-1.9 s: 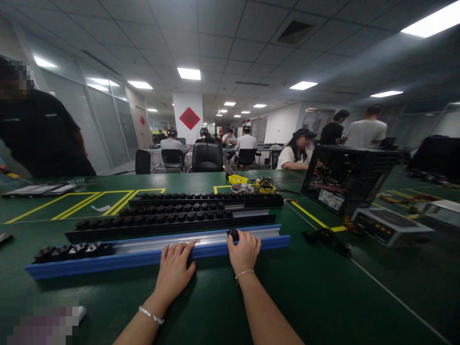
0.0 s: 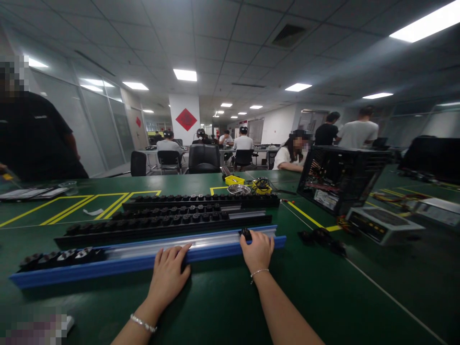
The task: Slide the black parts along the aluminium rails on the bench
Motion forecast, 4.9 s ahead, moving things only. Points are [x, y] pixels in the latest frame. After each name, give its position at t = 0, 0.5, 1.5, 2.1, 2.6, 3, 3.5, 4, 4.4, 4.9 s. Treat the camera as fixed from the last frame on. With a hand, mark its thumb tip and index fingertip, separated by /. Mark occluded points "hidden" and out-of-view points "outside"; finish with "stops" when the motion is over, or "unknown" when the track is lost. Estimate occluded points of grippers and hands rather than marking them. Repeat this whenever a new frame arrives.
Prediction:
small black knobbed slider part: [246, 234] [250, 234] [256, 233] [260, 233] [263, 232] [267, 233] [269, 233] [275, 232] [280, 231] [286, 231]
right hand: [244, 236]/[247, 233] [248, 235]/[251, 233] [254, 235]/[258, 231] [258, 234]/[261, 231] [261, 234]/[265, 231] [265, 234]/[269, 229] [266, 233]/[270, 230] [272, 232]/[275, 228] [277, 231]/[280, 228] [282, 230]/[286, 228]

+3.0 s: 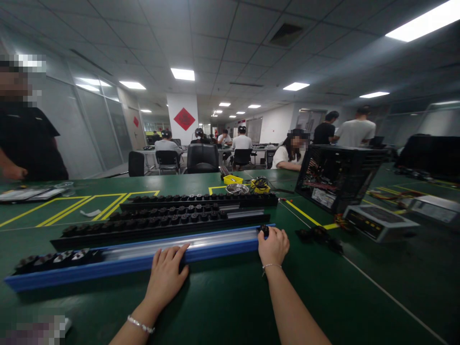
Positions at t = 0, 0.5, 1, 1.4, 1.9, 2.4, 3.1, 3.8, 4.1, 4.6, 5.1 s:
small black knobbed slider part: [265, 231] [267, 231] [273, 230] [278, 230] [284, 229] [294, 231] [302, 227] stops
small black knobbed slider part: [95, 256] [95, 256] [95, 256] [95, 256] [95, 256] [95, 256] [97, 254] [102, 256] [108, 255] [109, 253] [112, 252]
right hand: [263, 232]/[267, 228] [264, 232]/[268, 228] [270, 230]/[273, 227] [275, 229]/[278, 227] [280, 228]/[284, 226] [291, 231]/[294, 228] [299, 226]/[303, 223] [257, 242]/[259, 241] stops

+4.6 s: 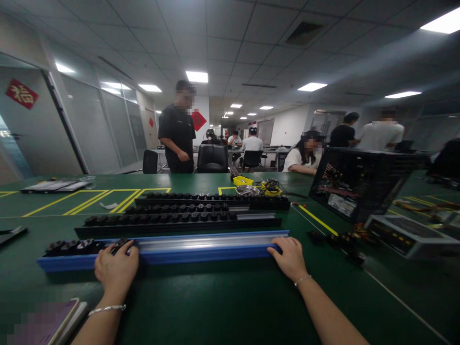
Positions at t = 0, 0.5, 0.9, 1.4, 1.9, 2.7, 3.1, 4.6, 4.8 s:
small black knobbed slider part: [124, 245] [126, 244] [131, 244] [134, 244] [138, 243] [146, 243] [147, 243] [158, 243] [161, 242]
left hand: [132, 244]/[130, 242] [136, 245]/[135, 241] [139, 244]/[138, 241] [143, 244]/[140, 241] [146, 243]/[144, 241] [154, 244]/[153, 241] [155, 244]/[154, 241] [165, 245]/[165, 240] [166, 246]/[168, 240]
right hand: [269, 248]/[271, 248] [269, 247]/[271, 247] [269, 248]/[271, 247] [272, 244]/[272, 247] [277, 241]/[275, 245] [278, 240]/[277, 246] [278, 240]/[276, 246] [271, 246]/[273, 245] [273, 246]/[275, 245]

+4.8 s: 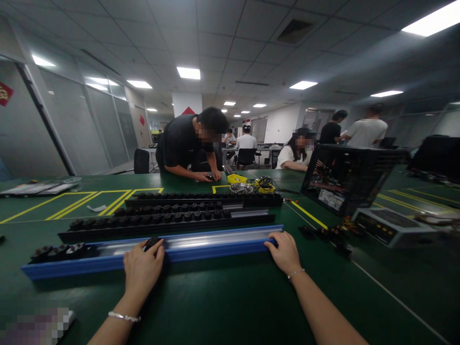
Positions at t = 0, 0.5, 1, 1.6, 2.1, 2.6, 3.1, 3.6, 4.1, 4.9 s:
small black knobbed slider part: [152, 243] [155, 243] [156, 243] [164, 242] [169, 242] [173, 242] [176, 241] [178, 241] [184, 240] [192, 239]
left hand: [159, 247]/[160, 241] [164, 247]/[162, 240] [166, 247]/[163, 240] [171, 249]/[170, 240] [174, 251]/[176, 240] [175, 251]/[176, 243] [175, 250]/[175, 248] [174, 251]/[171, 241] [176, 252]/[176, 244] [181, 257]/[186, 244]

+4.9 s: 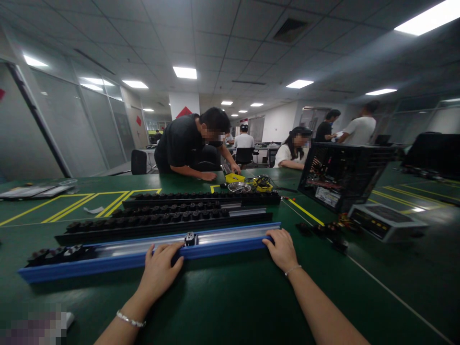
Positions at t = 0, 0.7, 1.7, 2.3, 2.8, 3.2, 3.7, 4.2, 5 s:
small black knobbed slider part: [190, 239] [195, 238] [199, 237] [205, 237] [209, 237] [215, 236] [217, 236] [218, 236] [221, 235]
right hand: [265, 238]/[266, 238] [264, 237]/[261, 233] [198, 238]/[201, 238] [205, 238]/[207, 238] [209, 238]/[212, 237] [215, 237]/[217, 237] [216, 237]/[218, 236] [216, 237]/[219, 236] [220, 237]/[222, 236]

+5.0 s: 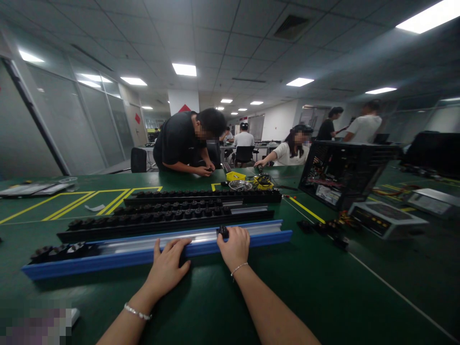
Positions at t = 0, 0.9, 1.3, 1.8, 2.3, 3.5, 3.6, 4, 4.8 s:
small black knobbed slider part: [224, 232] [229, 231] [232, 231] [236, 230] [239, 230] [246, 229] [247, 230] [251, 229] [256, 228]
right hand: [223, 234]/[225, 233] [228, 233]/[230, 231] [232, 232]/[233, 232] [236, 232]/[237, 232] [238, 232]/[240, 231] [245, 231]/[246, 231] [246, 231]/[247, 230] [250, 230]/[251, 230] [256, 229]/[257, 228]

